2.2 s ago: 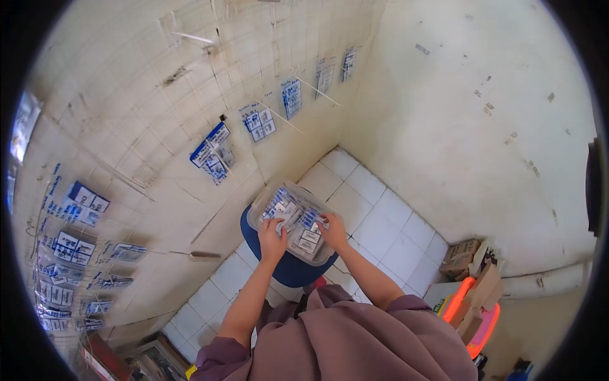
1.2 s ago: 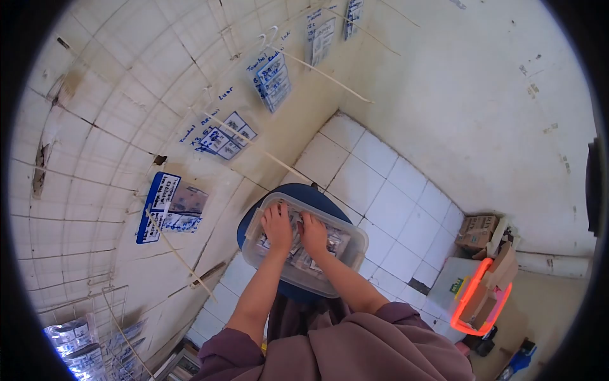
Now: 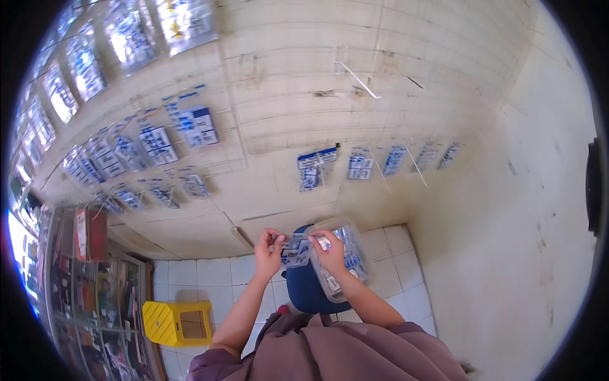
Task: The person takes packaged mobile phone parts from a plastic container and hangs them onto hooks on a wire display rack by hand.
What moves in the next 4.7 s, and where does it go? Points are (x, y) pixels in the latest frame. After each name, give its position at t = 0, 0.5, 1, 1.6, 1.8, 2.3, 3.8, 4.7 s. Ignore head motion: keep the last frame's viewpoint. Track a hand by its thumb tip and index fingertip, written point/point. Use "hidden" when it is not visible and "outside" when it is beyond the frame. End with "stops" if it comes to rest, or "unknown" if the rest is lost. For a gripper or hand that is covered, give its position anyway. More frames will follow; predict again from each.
small clear parts packet with blue writing: (296, 251) (261, 219) (265, 208) (265, 209) (266, 211) (261, 189) (256, 175) (256, 175)
left hand: (281, 236)/(280, 236) (230, 208)/(230, 211) (235, 195)/(235, 196) (229, 190)/(230, 193) (230, 191)/(232, 192) (233, 175)/(228, 174) (343, 243)/(348, 231) (341, 241)/(344, 239)
right hand: (311, 239)/(313, 235) (266, 204)/(268, 202) (269, 188)/(272, 187) (266, 187)/(270, 186) (266, 188)/(270, 187) (264, 164)/(269, 162) (353, 254)/(360, 250) (347, 250)/(350, 247)

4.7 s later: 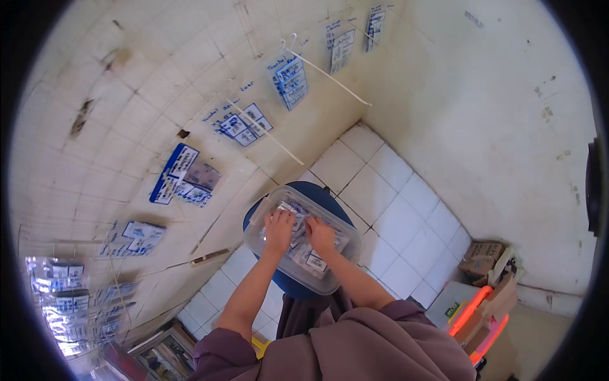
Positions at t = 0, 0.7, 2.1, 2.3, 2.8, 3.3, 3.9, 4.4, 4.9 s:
clear packet with grey pouches and white labels: (299, 227) (257, 282) (74, 302) (74, 303) (75, 308) (74, 309) (61, 241) (59, 234) (59, 234)
left hand: (290, 223)/(292, 218) (218, 311)/(217, 309) unknown
right hand: (306, 226)/(307, 220) (256, 299)/(262, 293) unknown

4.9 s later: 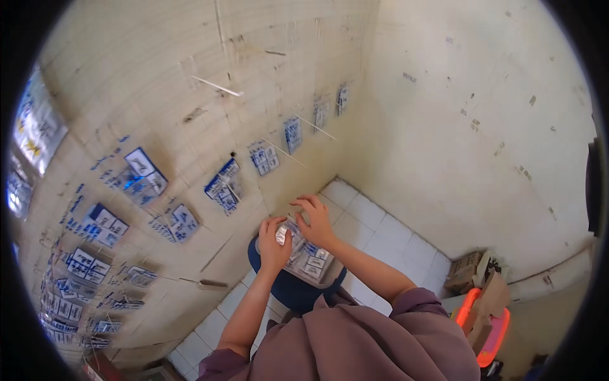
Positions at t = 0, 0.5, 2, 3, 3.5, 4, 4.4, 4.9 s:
clear packet marked Vivo Y30/Y35/Y36: hidden hidden (295, 246) (293, 219) (261, 151) (248, 143) (240, 141) (203, 122)
left hand: (287, 232)/(283, 219) (296, 236)/(296, 223) (289, 231)/(289, 227) (285, 217)/(279, 214) (238, 121)/(233, 128) (216, 115)/(215, 120) (213, 110)/(208, 115) (185, 90)/(180, 95)
right hand: (297, 216)/(294, 204) (311, 248)/(309, 235) (302, 238)/(302, 232) (305, 192)/(305, 183) (274, 91)/(273, 91) (249, 85)/(248, 88) (238, 83)/(238, 85) (211, 76)/(216, 74)

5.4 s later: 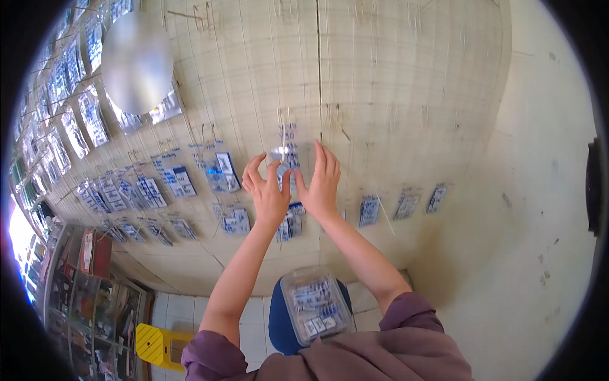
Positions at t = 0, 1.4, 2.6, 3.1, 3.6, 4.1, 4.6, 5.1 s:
Oppo packet with blue-edged white card: hidden (312, 314) (323, 291) (338, 236) (341, 192) (329, 181) (324, 163) (319, 154)
left hand: (286, 172)/(279, 160) (313, 293)/(313, 284) (301, 295)/(298, 294) (323, 241)/(310, 225) (341, 157)/(337, 160) (333, 140)/(329, 142) (330, 125)/(328, 124) (325, 123)/(324, 117)
right hand: (299, 170)/(318, 143) (318, 298)/(321, 300) (333, 288)/(335, 285) (346, 238)/(347, 236) (366, 153)/(366, 153) (355, 138)/(355, 141) (348, 122)/(350, 125) (343, 118)/(348, 117)

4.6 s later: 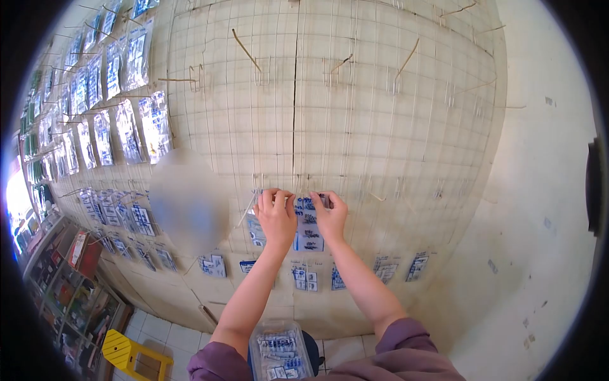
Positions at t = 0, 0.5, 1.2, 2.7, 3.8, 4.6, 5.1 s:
Oppo packet with blue-edged white card: (307, 224) (307, 214) (300, 213) stops
Oppo packet with densely written dark card: hidden hidden hidden (283, 349) (356, 362) (374, 298) (377, 240)
left hand: (292, 197)/(290, 196) (292, 193)/(291, 187) (276, 318)/(276, 313) (274, 341)/(276, 336) (349, 349)/(346, 347) (370, 268)/(367, 268) (371, 196)/(367, 204)
right hand: (312, 194)/(315, 197) (311, 189)/(317, 187) (289, 308)/(295, 302) (280, 352)/(292, 351) (363, 357)/(366, 348) (399, 266)/(394, 268) (393, 196)/(391, 204)

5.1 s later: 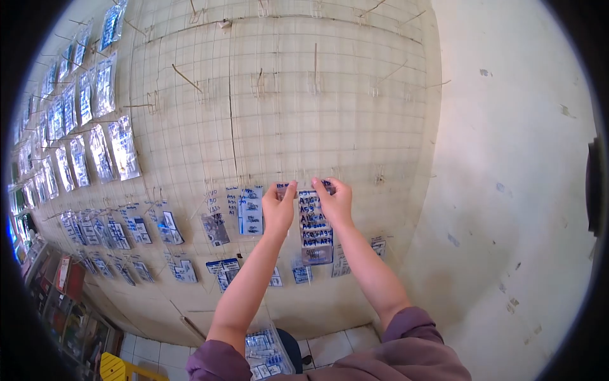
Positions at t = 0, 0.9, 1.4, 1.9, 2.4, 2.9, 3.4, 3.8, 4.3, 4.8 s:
Oppo packet with densely written dark card: (315, 224) (305, 215) (304, 210) stops
clear packet with two blue-bordered white labels: (256, 361) (256, 361) (256, 361) (256, 361) (256, 361) (264, 368) (266, 371) (268, 359) (291, 345) (359, 328)
left hand: (294, 182)/(293, 189) (290, 194)/(281, 187) (295, 199)/(293, 184) (292, 231)/(289, 221) (238, 338)/(237, 331) (257, 366)/(258, 358) (261, 363)/(262, 358) (258, 358)/(259, 357) (283, 344)/(284, 335) (347, 313)/(346, 313)
right hand: (313, 179)/(316, 187) (313, 191)/(319, 185) (308, 203)/(309, 184) (302, 228)/(306, 211) (255, 332)/(252, 326) (268, 364)/(274, 365) (272, 368)/(282, 369) (273, 352)/(279, 354) (298, 334)/(299, 332) (364, 314)/(364, 308)

